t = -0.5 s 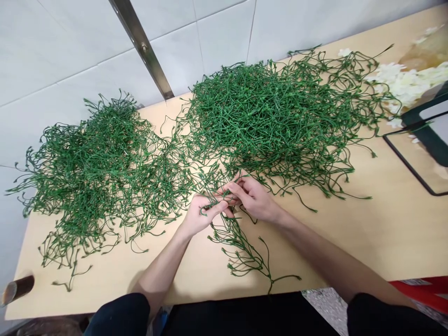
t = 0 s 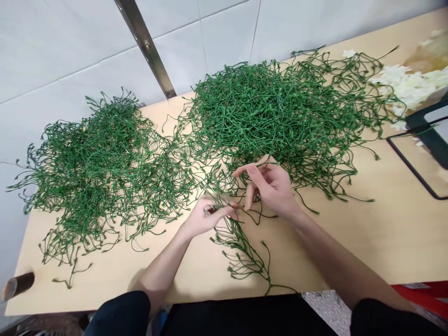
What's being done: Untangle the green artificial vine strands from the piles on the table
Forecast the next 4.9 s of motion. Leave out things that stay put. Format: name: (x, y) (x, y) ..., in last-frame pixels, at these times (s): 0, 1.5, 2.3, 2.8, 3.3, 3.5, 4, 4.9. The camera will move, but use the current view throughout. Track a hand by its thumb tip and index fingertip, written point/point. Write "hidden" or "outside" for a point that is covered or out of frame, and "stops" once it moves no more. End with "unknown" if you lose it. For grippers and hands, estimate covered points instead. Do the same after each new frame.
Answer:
branched green artificial vine sprig: (240, 241) (240, 239) (244, 235) (240, 232) (241, 232) (241, 233) (240, 240) (239, 238)
left hand: (237, 211)/(239, 221) (231, 203)/(218, 200) (226, 201)/(214, 201) (220, 195)/(205, 197) (222, 197)/(210, 193) (223, 199)/(210, 196) (226, 204)/(219, 200) (225, 199)/(217, 195)
right hand: (243, 167)/(243, 176) (228, 206)/(236, 199) (226, 194)/(232, 188) (229, 202)/(230, 192) (232, 211)/(231, 185) (228, 205)/(228, 187) (228, 206)/(223, 195) (225, 208)/(225, 201)

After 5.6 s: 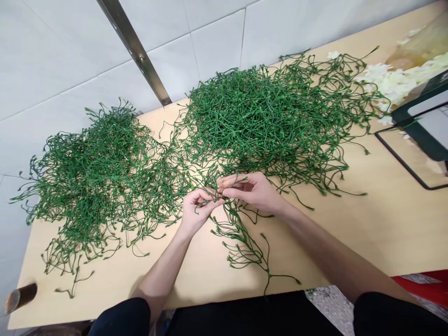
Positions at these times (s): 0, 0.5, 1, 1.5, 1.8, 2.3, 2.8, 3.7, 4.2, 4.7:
right hand: (224, 194)/(222, 189) (223, 188)/(225, 191) (224, 185)/(227, 191) (222, 189)/(223, 190) (220, 189)/(212, 186) (221, 183)/(208, 186) (223, 181)/(211, 191) (224, 179)/(215, 190) (219, 189)/(207, 190) (221, 184)/(218, 192)

